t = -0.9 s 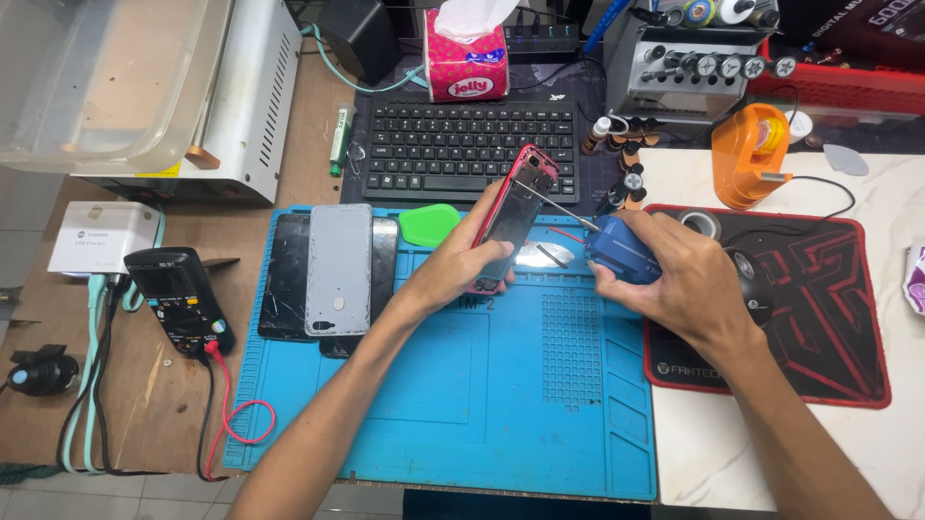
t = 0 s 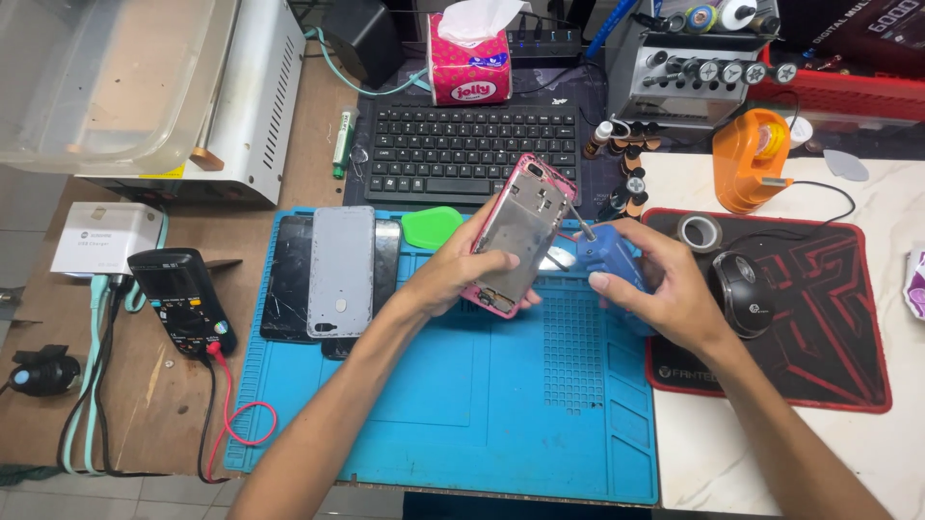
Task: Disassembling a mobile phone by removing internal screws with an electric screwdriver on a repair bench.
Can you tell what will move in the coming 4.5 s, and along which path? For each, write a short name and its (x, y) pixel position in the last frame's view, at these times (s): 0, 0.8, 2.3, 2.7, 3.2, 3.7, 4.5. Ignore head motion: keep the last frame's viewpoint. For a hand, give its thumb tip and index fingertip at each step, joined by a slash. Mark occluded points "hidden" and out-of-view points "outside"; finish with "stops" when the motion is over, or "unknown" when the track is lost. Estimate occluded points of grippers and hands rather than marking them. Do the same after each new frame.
pink phone frame: (519, 234) (548, 318) stops
blue electric screwdriver: (613, 264) (593, 310) (619, 282) (628, 277) (739, 224) (671, 248) (639, 262)
left hand: (521, 274)/(532, 192) (515, 240)/(513, 225) (500, 258)/(501, 251) (510, 266)/(492, 264) (428, 205)/(413, 206) (512, 237)/(512, 232) (513, 232)/(513, 232)
right hand: (588, 280)/(587, 239) (574, 303)/(550, 287) (589, 311)/(588, 249) (610, 302)/(604, 246) (709, 253)/(730, 196) (642, 272)/(656, 217) (617, 286)/(626, 228)

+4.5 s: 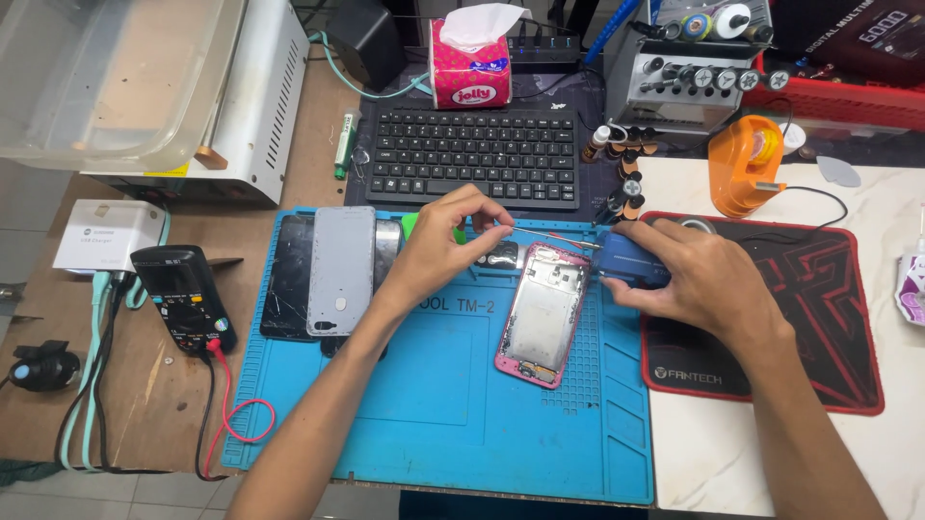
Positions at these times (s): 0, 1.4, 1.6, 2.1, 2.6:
blue electric screwdriver: (632, 260) (626, 253) (626, 254) (621, 285) (611, 294)
left hand: (508, 229)/(508, 229) (500, 225)/(494, 230) (511, 233)/(483, 234) (518, 258)/(512, 254) (539, 295)/(532, 258)
right hand: (610, 283)/(619, 226) (604, 277)/(620, 215) (603, 278)/(621, 217) (579, 289)/(577, 266) (577, 296)/(567, 277)

